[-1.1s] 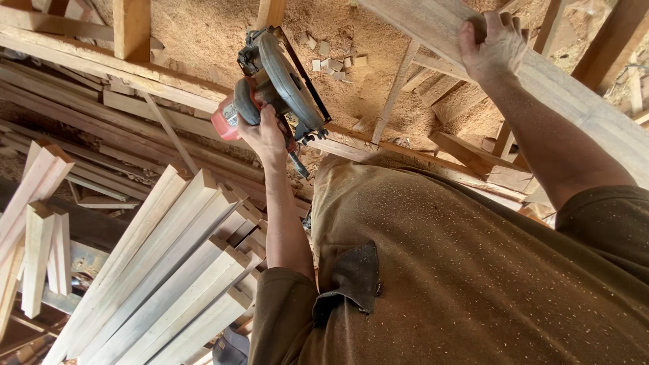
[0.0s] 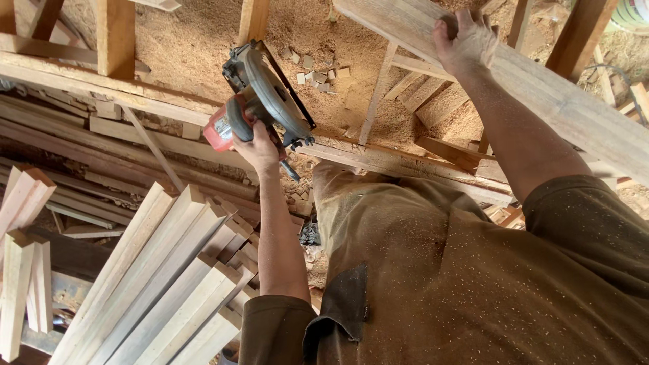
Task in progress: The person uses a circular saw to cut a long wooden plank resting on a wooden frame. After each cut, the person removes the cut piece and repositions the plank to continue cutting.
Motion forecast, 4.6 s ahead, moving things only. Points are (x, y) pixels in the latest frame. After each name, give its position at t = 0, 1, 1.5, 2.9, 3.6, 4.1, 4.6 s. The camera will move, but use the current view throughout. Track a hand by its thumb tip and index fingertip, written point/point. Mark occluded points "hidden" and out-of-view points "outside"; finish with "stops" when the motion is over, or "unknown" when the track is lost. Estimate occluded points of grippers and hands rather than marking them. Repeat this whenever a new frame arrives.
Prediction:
red and grey circular saw: (256, 101) (267, 122) (266, 127) (273, 126) (273, 125) (271, 114) (265, 110)
long pale wooden plank with clipped corners: (505, 79) (542, 111) (567, 134) (533, 16) (527, 5) outside outside
left hand: (257, 123)/(253, 114) (263, 134)/(243, 111) (256, 144)/(239, 119) (264, 145)/(257, 122) (267, 146)/(242, 123) (263, 133)/(252, 114) (255, 126)/(246, 109)
right hand: (442, 20)/(451, 17) (473, 103)/(517, 57) (483, 127)/(528, 79) (455, 24)/outside unknown

